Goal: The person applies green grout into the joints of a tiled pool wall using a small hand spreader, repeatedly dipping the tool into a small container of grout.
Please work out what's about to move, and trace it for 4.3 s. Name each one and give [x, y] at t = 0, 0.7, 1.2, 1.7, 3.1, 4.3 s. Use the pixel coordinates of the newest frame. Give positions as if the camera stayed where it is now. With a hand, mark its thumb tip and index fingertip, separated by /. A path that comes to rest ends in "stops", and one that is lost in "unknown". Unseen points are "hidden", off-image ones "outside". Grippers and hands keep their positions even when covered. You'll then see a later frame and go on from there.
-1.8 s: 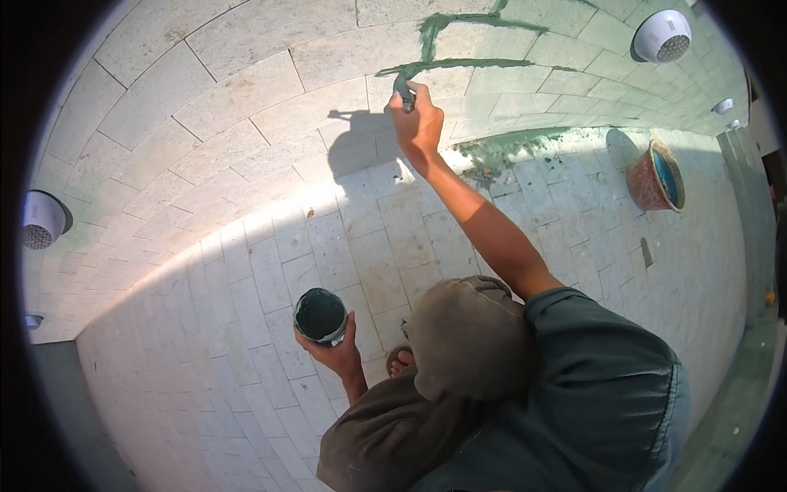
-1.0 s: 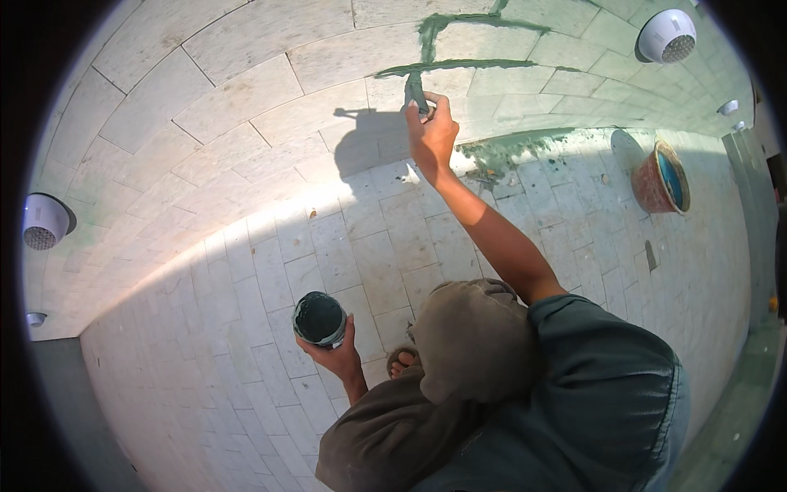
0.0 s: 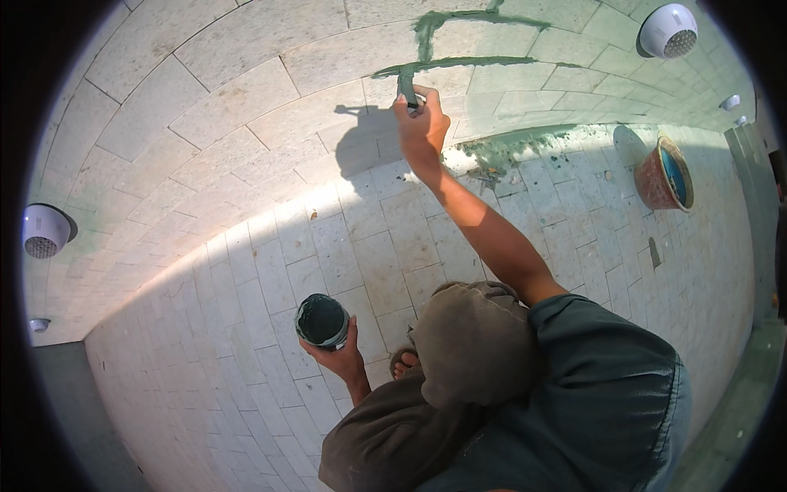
small dark grout spreader: [407, 87] [420, 88] [377, 95] [434, 86] [374, 93] [392, 90]
right hand: [400, 100]/[411, 92] [413, 98]/[425, 90] [377, 110]/[383, 94] [426, 96]/[437, 89] [382, 100]/[379, 100] [386, 94]/[392, 95]

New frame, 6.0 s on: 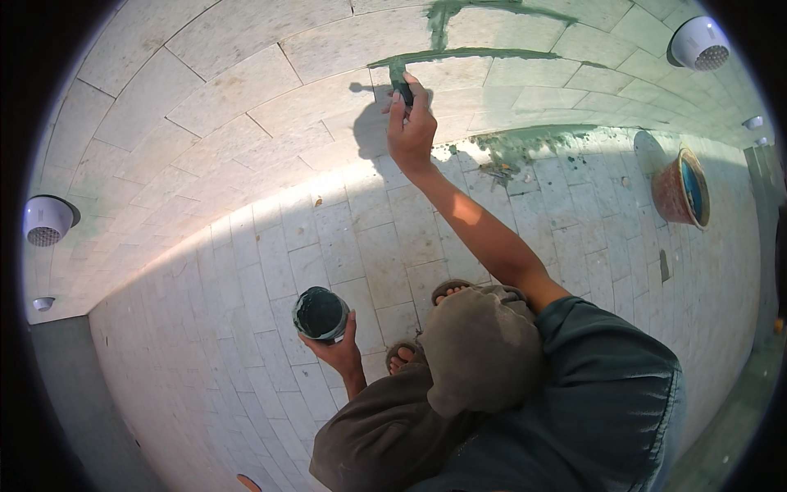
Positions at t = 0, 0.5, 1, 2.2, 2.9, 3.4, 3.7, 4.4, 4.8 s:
small cup of green grout: [321, 314] [323, 313] [323, 312] [365, 287] [346, 302] [340, 306] [334, 310] [326, 311] [326, 310]
small dark grout spreader: [401, 84] [378, 90] [384, 86] [375, 286] [378, 150] [425, 76] [394, 86] [437, 77] [380, 89]
left hand: [351, 313]/[305, 312] [354, 313]/[306, 311] [353, 314]/[306, 312] [383, 301]/[337, 280] [375, 308]/[322, 300] [370, 310]/[320, 305] [363, 312]/[316, 307] [357, 312]/[310, 310] [357, 311]/[309, 308]
right hand: [394, 96]/[402, 77] [382, 100]/[383, 80] [386, 99]/[388, 79] [379, 290]/[373, 284] [400, 156]/[389, 141] [426, 81]/[434, 71] [388, 91]/[396, 77] [433, 84]/[440, 72] [378, 99]/[378, 85]

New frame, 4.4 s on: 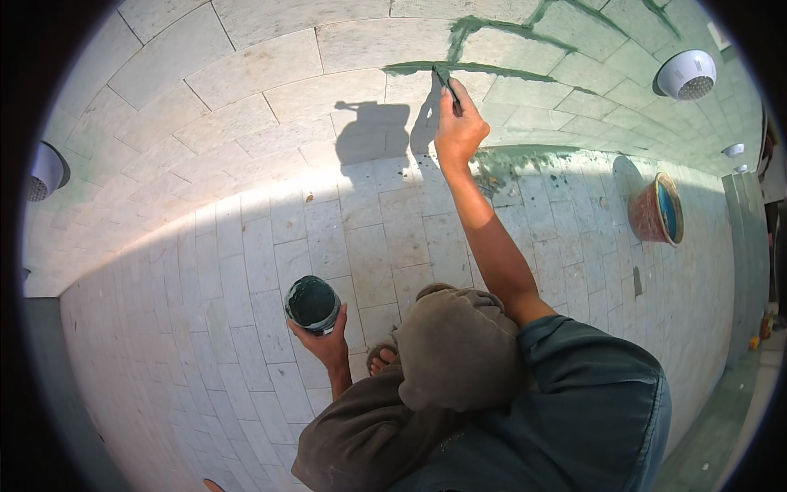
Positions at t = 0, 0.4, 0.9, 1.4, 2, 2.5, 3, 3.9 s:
small cup of green grout: [312, 304] [313, 302] [314, 301] [312, 302] [315, 300] [315, 301] [336, 292] [357, 280]
small dark grout spreader: [448, 86] [394, 90] [457, 93] [422, 91] [387, 87] [389, 90] [353, 257] [361, 274]
left hand: [345, 306]/[295, 302] [345, 305]/[295, 299] [344, 304]/[296, 298] [345, 305]/[296, 299] [347, 304]/[298, 298] [349, 304]/[299, 297] [358, 306]/[314, 279] [367, 300]/[334, 264]
right hand: [443, 92]/[450, 82] [390, 99]/[393, 85] [455, 100]/[462, 91] [418, 99]/[425, 86] [383, 102]/[384, 89] [387, 111]/[389, 96] [368, 260]/[357, 248] [380, 280]/[372, 273]

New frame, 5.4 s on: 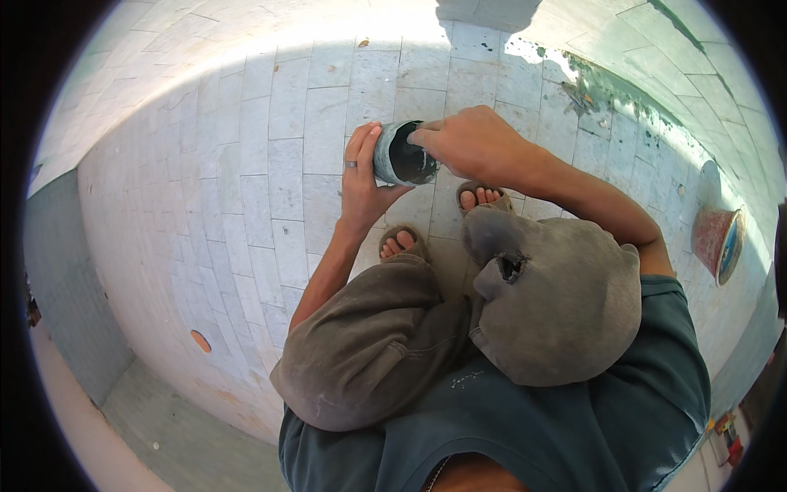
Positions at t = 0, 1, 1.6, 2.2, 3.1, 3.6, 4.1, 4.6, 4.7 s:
small cup of green grout: [405, 154] [368, 153] stops
small dark grout spreader: [421, 143] [616, 48] [633, 24] [626, 24] [639, 21] [650, 33] [620, 27] [606, 30] [610, 31]
left hand: [416, 176]/[378, 127] [405, 175]/[348, 142] stops
right hand: [441, 155]/[429, 147] [617, 62]/[620, 51] [627, 30]/[639, 26] [620, 28]/[632, 25] [633, 25]/[648, 23] [636, 35]/[656, 37] [612, 32]/[627, 30] [609, 30]/[603, 34] [614, 28]/[606, 29]

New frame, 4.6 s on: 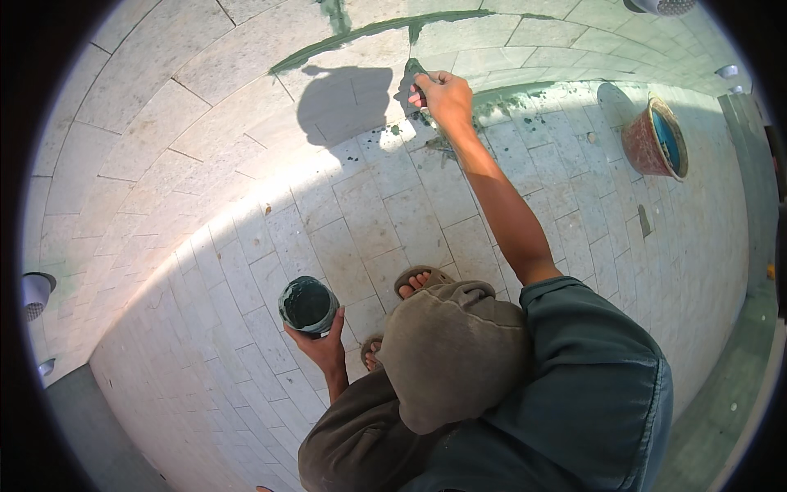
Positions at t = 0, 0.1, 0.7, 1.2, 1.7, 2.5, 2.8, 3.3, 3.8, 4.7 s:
small dark grout spreader: [416, 77] [418, 76] [422, 56] [433, 37] [428, 48] [417, 70] [418, 48] [423, 59] [419, 58] [416, 79]
right hand: [416, 76]/[417, 82] [418, 71]/[416, 76] [430, 53]/[423, 52] [443, 40]/[437, 37] [423, 63]/[433, 41] [423, 61]/[412, 68] [429, 45]/[419, 49] [420, 72]/[428, 54] [421, 65]/[412, 65] [423, 82]/[417, 88]

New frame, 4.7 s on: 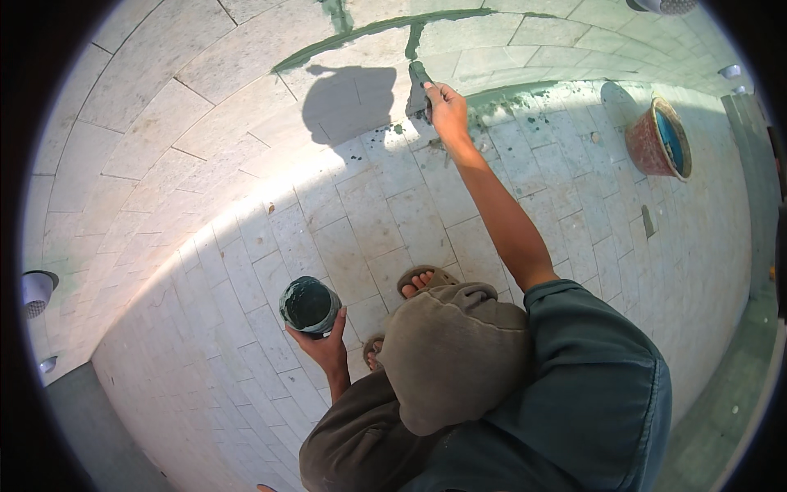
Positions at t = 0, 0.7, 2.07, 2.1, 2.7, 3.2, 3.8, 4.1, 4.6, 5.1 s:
small dark grout spreader: [421, 77] [425, 75] [422, 43] [421, 40] [420, 79] [423, 51] [423, 67] [421, 83] [421, 50] [424, 74]
right hand: [428, 81]/[422, 86] [427, 79]/[421, 85] [427, 50]/[417, 53] [426, 48]/[416, 51] [426, 75]/[418, 80] [422, 62]/[424, 62] [426, 73]/[419, 78] [428, 84]/[422, 94] [432, 54]/[424, 61] [431, 69]/[422, 77]

